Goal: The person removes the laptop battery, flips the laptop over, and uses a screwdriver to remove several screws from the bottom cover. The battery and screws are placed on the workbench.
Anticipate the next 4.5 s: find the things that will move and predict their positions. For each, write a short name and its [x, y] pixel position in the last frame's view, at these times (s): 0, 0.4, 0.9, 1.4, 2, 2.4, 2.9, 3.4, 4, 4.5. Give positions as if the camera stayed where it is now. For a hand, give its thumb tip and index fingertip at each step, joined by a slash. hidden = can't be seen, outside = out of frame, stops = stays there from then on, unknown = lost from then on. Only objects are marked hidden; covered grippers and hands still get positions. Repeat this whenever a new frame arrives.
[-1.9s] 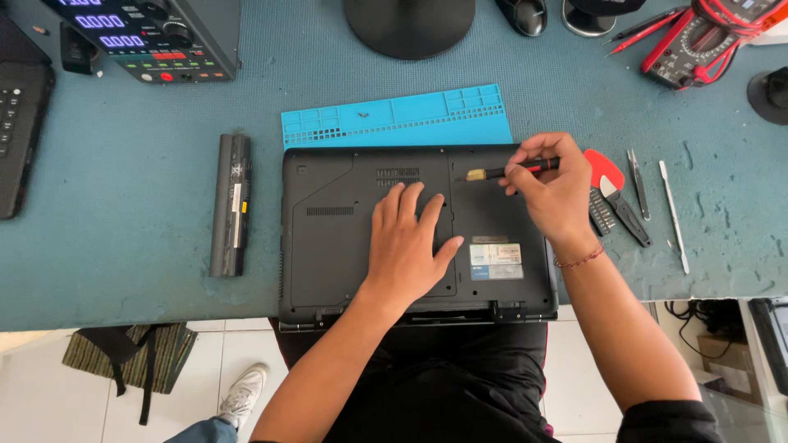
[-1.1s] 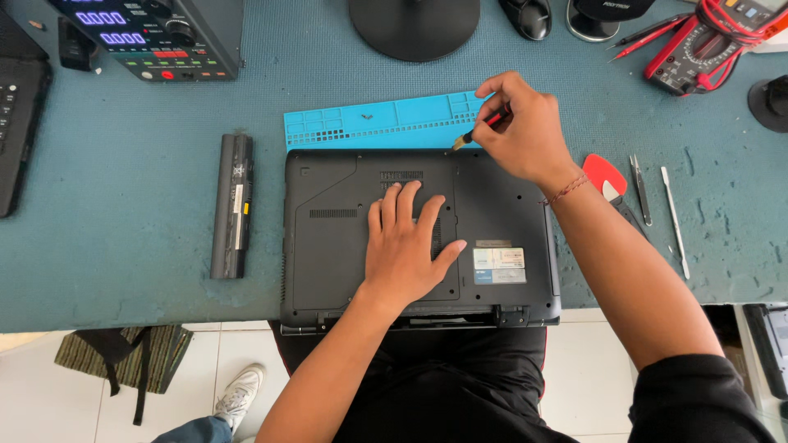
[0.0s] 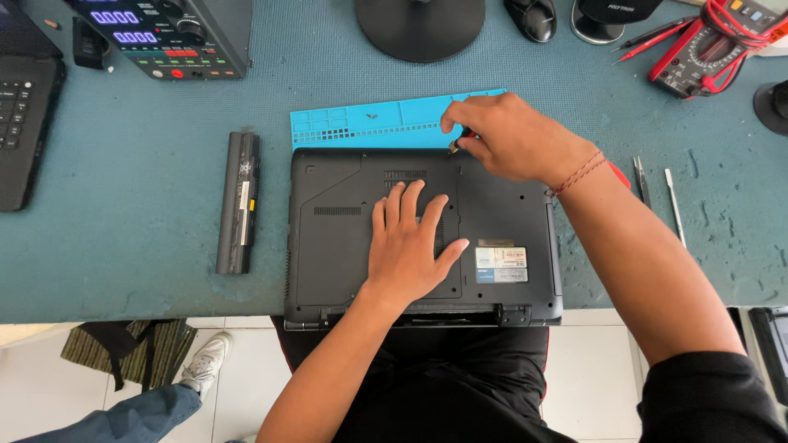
left hand: [462, 243]/[442, 200] [463, 243]/[442, 201] [461, 244]/[442, 201] [462, 243]/[441, 201] [462, 243]/[443, 201] [465, 243]/[442, 204] [463, 278]/[443, 233] stops
right hand: [464, 143]/[453, 131] [457, 139]/[461, 120] [455, 136]/[464, 122] [458, 127]/[464, 115] [460, 125]/[469, 119] [454, 144]/[456, 124] [479, 140]/[452, 131] [475, 137]/[452, 128] [462, 141]/[448, 131] [462, 120]/[464, 110]

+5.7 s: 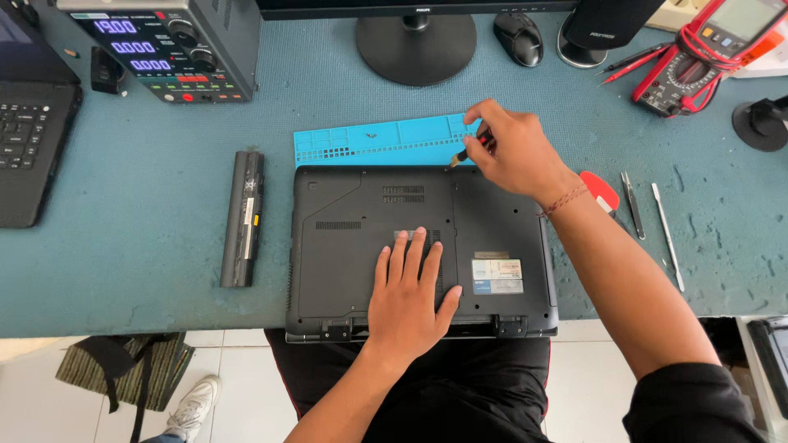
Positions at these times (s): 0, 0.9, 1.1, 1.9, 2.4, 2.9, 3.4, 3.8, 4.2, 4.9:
black and red screwdriver with brass collar: [473, 148] [457, 146] [459, 142] [506, 213] [497, 243] [484, 250] [504, 242] [503, 242] [508, 242] [572, 287]
tiny black screw: hidden hidden hidden [464, 229] [446, 266] [438, 260] hidden hidden hidden hidden
left hand: [458, 287]/[439, 246] [457, 288]/[438, 247] [457, 288]/[439, 247] [441, 275]/[431, 247] [451, 274]/[445, 260] [435, 263]/[438, 263] [370, 156]/[374, 152] [371, 140]/[375, 136] [342, 167]/[340, 149] [302, 336]/[281, 319]
right hand: [469, 144]/[469, 125] [448, 153]/[440, 131] [454, 151]/[439, 128] [522, 202]/[532, 187] [506, 239]/[524, 211] [497, 241]/[496, 229] [517, 241]/[519, 238] [512, 243]/[516, 240] [526, 237]/[524, 238] [593, 301]/[589, 303]

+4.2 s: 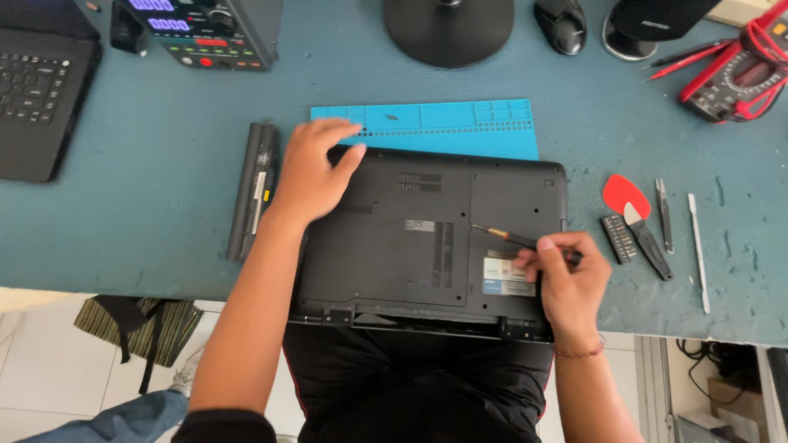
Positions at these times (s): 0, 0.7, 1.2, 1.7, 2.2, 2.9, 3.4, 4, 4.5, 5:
black and red screwdriver with brass collar: [527, 242] [590, 297] [603, 280] [594, 294] [532, 279] [362, 272] [339, 292] [343, 291] hidden hidden
left hand: [360, 149]/[360, 129] [306, 317]/[286, 299] [312, 318]/[292, 303] [305, 314]/[288, 299] [300, 316]/[308, 299] [289, 330]/[344, 284] [310, 321]/[345, 291] [354, 321]/[350, 289] [349, 300]/[353, 294] [348, 318]/[338, 280]
right hand: [547, 240]/[545, 240] [612, 314]/[607, 316] [627, 292]/[622, 297] [620, 309]/[612, 311] [546, 276]/[560, 268] [358, 273]/[359, 266] [332, 289]/[347, 293] [331, 298]/[355, 292] [328, 297]/[351, 300] [336, 303]/[345, 302]

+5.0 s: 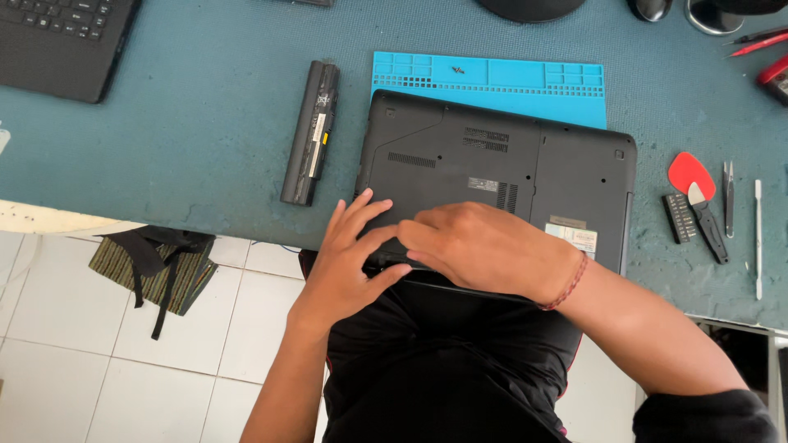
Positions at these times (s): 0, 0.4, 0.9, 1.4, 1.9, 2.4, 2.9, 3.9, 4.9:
left hand: [412, 268]/[402, 230] [412, 277]/[401, 231] [406, 276]/[365, 188] [406, 269]/[372, 192] [405, 255]/[391, 210] stops
right hand: [413, 248]/[421, 248] [414, 259]/[420, 255] [439, 247]/[428, 252] [416, 241]/[424, 247] [403, 244]/[412, 228] [395, 248]/[413, 237] [395, 265]/[406, 261] [405, 268]/[411, 255] [416, 254]/[414, 258]

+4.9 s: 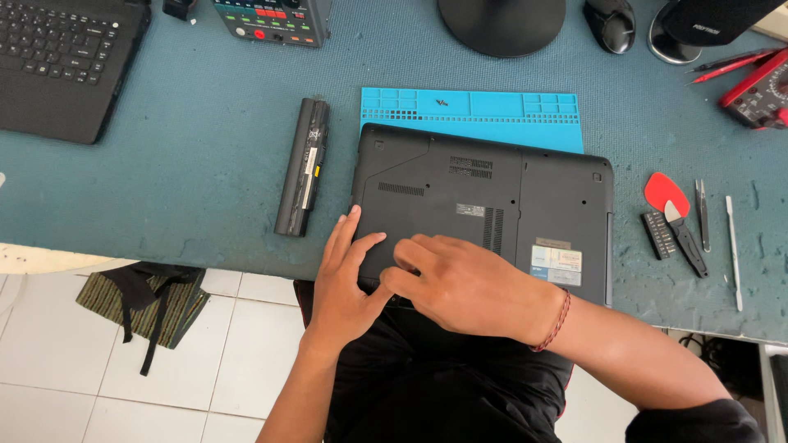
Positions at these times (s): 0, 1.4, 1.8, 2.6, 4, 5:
right hand: [408, 280]/[405, 285] [400, 288]/[402, 266] stops

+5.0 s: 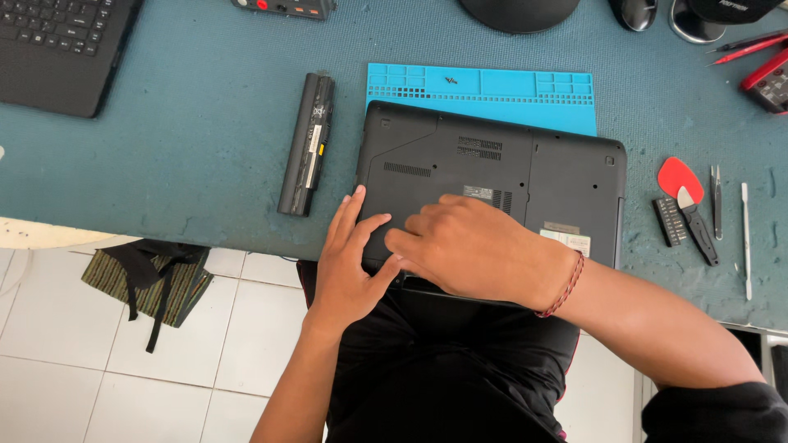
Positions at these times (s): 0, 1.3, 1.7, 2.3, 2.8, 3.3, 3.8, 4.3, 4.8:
black and red screwdriver with brass collar: hidden hidden hidden hidden [513, 221] [538, 241] [566, 230] [560, 228] [568, 241]
tiny black screw: hidden hidden hidden hidden [457, 241] [486, 247] [463, 157] [444, 83] [444, 83]
left hand: [402, 258]/[389, 218] [400, 258]/[389, 219] [401, 257]/[388, 219] [402, 256]/[389, 218] [402, 256]/[391, 220] [483, 250]/[484, 249] [438, 87]/[442, 87] [413, 106]/[416, 93] [323, 240]/[361, 206]
right hand: [403, 261]/[409, 249] [404, 257]/[406, 243] [408, 254]/[407, 246] [409, 248]/[414, 251] [524, 200]/[526, 206] [553, 227]/[556, 231] [579, 222]/[585, 227] [578, 221]/[585, 224] [587, 226]/[591, 238]

